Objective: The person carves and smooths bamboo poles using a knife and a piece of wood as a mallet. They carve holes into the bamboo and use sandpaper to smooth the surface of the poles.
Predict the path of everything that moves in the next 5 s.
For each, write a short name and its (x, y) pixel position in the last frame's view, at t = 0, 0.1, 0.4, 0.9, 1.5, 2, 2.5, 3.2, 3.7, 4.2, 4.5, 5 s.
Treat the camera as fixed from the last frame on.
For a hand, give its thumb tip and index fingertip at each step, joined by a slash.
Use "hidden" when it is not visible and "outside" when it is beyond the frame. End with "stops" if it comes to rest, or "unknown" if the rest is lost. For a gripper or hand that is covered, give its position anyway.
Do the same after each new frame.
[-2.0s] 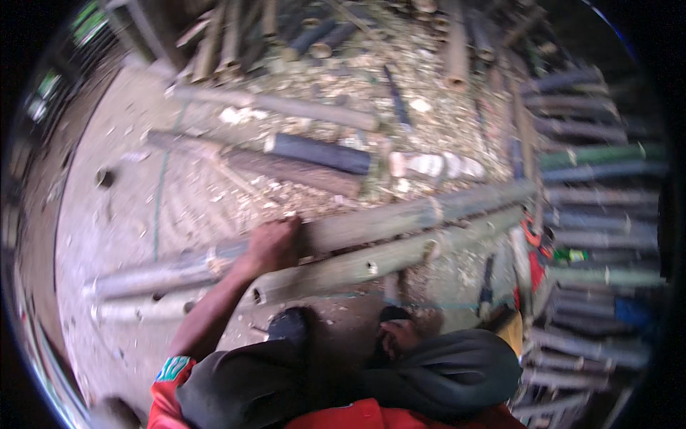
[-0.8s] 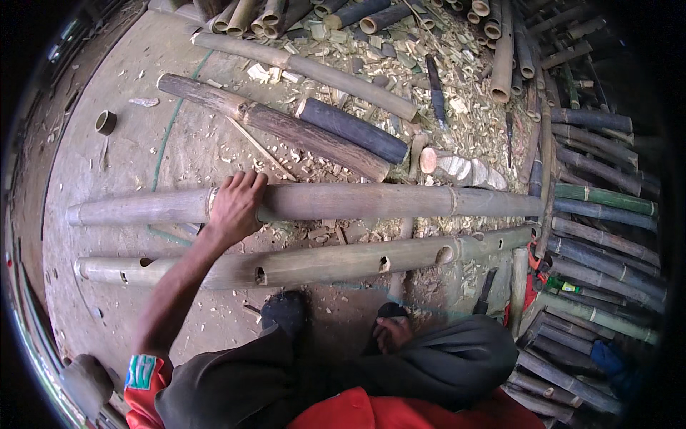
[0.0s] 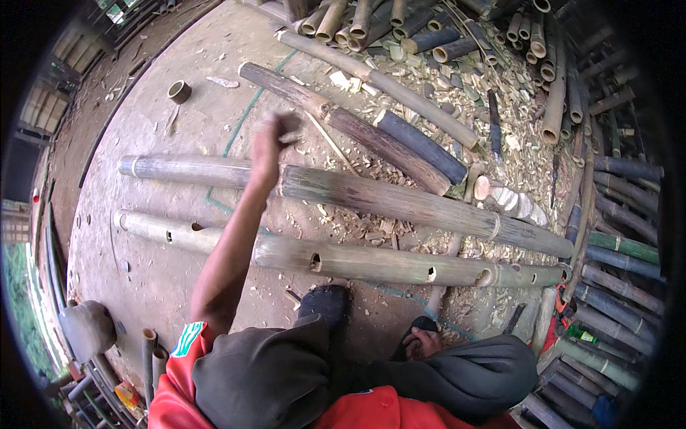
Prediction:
plain gray-brown bamboo pole: (370, 195) (370, 195) (370, 195) (370, 195) (370, 195) (370, 195) (374, 199) (378, 189) (374, 190) (383, 198) (378, 208) (373, 229)
left hand: (267, 110)/(297, 115) (256, 106)/(280, 106) (378, 274)/(401, 255) (242, 206)/(244, 164) (225, 212)/(223, 174) (240, 215)/(225, 186) (232, 195)/(224, 165) (246, 183)/(239, 144) (229, 187)/(231, 147) (359, 214)/(357, 175) (358, 231)/(354, 193) (369, 253)/(353, 211)

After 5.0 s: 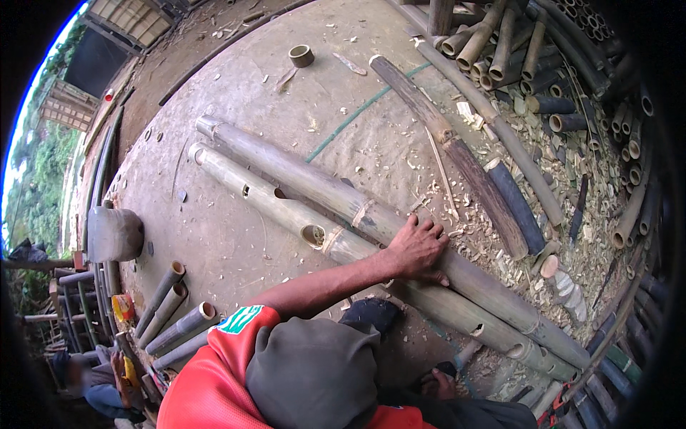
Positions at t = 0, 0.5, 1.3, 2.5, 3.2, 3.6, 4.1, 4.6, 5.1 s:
plain gray-brown bamboo pole: (439, 261) (464, 258) (471, 246) (459, 253) (476, 273) (228, 148) stops
greenish bamboo pole with carved holes: (431, 299) (431, 299) (431, 299) (432, 270) (419, 267) (413, 270) stops
curved knife with wooden handle: (522, 394) (522, 394) (522, 394) (522, 394) (522, 394) (522, 394) (547, 388) (620, 357) (259, 164)
left hand: (441, 286)/(440, 240) (446, 249)/(434, 224) (426, 244)/(440, 219) (415, 255)/(431, 223) (416, 301)/(469, 250) (254, 147)/(262, 104) (206, 182)/(196, 172) (185, 153)/(186, 150) (199, 138)/(207, 135)
right hand: (436, 370)/(425, 380) (416, 378)/(413, 369) (509, 383)/(514, 381) (573, 361)/(574, 360) (576, 359)/(573, 360) (563, 390)/(562, 391) (519, 400)/(527, 400) (617, 358)/(603, 363) (284, 166)/(289, 173)

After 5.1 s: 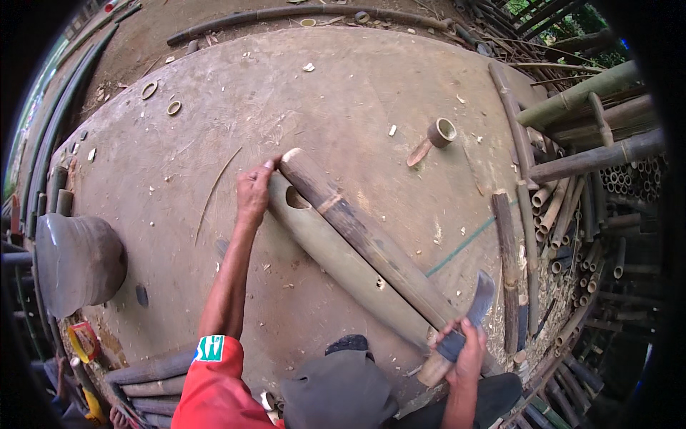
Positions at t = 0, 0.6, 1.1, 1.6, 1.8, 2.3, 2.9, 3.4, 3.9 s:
greenish bamboo pole with carved holes: (413, 324) (389, 302) (383, 290) (384, 290) (384, 291) (387, 293) (427, 327) (438, 356) (438, 356)
curved knife with wooden handle: (463, 327) (304, 242) (297, 231) (299, 234) (311, 249) (316, 254) (358, 283) (383, 303) (388, 309)
left hand: (268, 163)/(277, 158) (276, 161)/(292, 164) (282, 166)/(292, 168) (281, 165)/(292, 168) (279, 164)/(291, 167) (279, 164)/(290, 167) (275, 164)/(280, 163) (272, 161)/(278, 157) (272, 160)/(276, 155)
right hand: (464, 320)/(459, 321) (306, 241)/(310, 232) (295, 239)/(302, 229) (291, 244)/(296, 241) (305, 257)/(308, 252) (310, 263)/(312, 257) (349, 292)/(346, 285) (371, 313)/(372, 309) (376, 315)/(375, 315)

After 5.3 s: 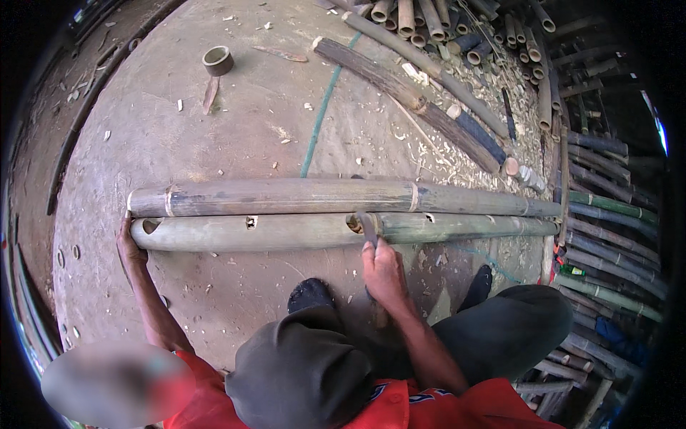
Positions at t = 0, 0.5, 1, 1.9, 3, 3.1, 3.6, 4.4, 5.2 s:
curved knife with wooden handle: (373, 245) (385, 246) (443, 240) (436, 238) (488, 243) (486, 244) (484, 235) (487, 235) (511, 242)
left hand: (126, 212)/(135, 208) (126, 214)/(135, 210) (149, 209)/(123, 189) (275, 251)/(293, 180) (373, 270)/(392, 207) (377, 273)/(396, 210) (421, 241)/(448, 187) (418, 240)/(445, 187) (428, 240)/(455, 187)
right hand: (368, 243)/(371, 243) (380, 244)/(386, 247) (444, 226)/(438, 228) (435, 233)/(433, 231) (490, 238)/(483, 239) (489, 238)/(483, 239) (484, 235)/(482, 235) (488, 236)/(487, 234) (513, 240)/(507, 240)

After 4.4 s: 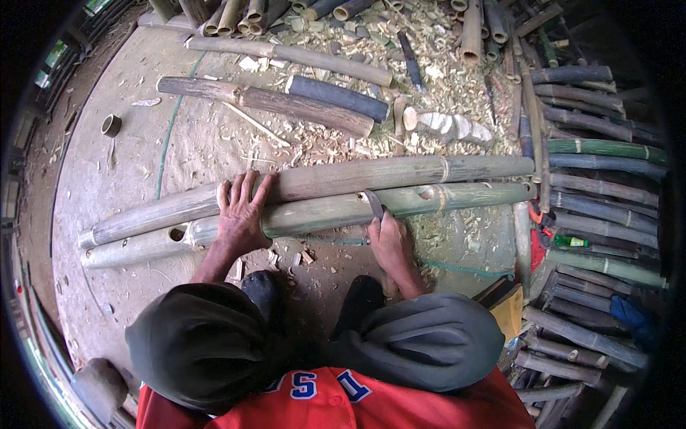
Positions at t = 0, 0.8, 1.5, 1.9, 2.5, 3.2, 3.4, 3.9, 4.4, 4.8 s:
curved knife with wooden handle: (378, 217) (433, 219) (420, 215) (443, 210) (440, 214) (429, 214) (478, 208) (485, 202) stops
left hand: (265, 239)/(270, 173) (282, 236)/(288, 169) (280, 238)/(287, 168) (350, 243)/(366, 163) (361, 222)/(373, 157) (362, 222)/(375, 155) (396, 223)/(411, 155) (438, 212)/(452, 155) (441, 210)/(454, 153) (435, 211)/(450, 155)
right hand: (376, 218)/(383, 215) (433, 217)/(428, 218) (418, 220)/(421, 221) (443, 213)/(441, 216) (438, 215)/(438, 217) (430, 212)/(429, 213) (478, 208)/(471, 210) (486, 202)/(483, 209) (490, 202)/(487, 206) (488, 202)/(488, 207)

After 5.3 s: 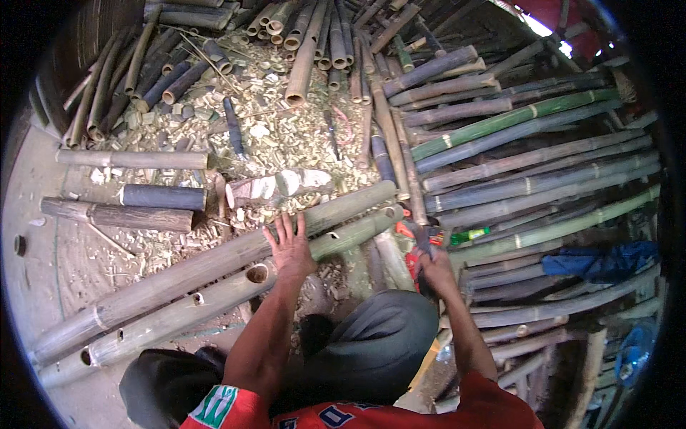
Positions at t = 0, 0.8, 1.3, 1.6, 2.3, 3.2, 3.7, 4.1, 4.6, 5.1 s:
greenish bamboo pole with carved holes: (218, 296) (218, 296) (218, 296) (218, 296) (218, 296) (218, 296) (218, 296) (218, 296) (189, 324) (202, 308)
curved knife with wooden handle: (424, 249) (406, 220) (394, 212) (389, 209) (384, 216) (423, 223) (398, 234) (277, 147) stops
left hand: (313, 265)/(298, 210) (327, 258)/(323, 200) (322, 255)/(319, 200) (320, 259)/(319, 201) (320, 254)/(319, 199) (321, 252)/(316, 198) (269, 237)/(264, 203) (83, 314)/(65, 301) (172, 363)/(148, 326) (158, 362)/(141, 328)
right hand: (418, 250)/(415, 255) (404, 224)/(404, 224) (394, 216)/(393, 219) (390, 214)/(391, 215) (386, 220)/(385, 222) (422, 216)/(415, 212) (390, 233)/(385, 228) (294, 161)/(284, 138) (265, 227)/(262, 214) (310, 329)/(310, 323)

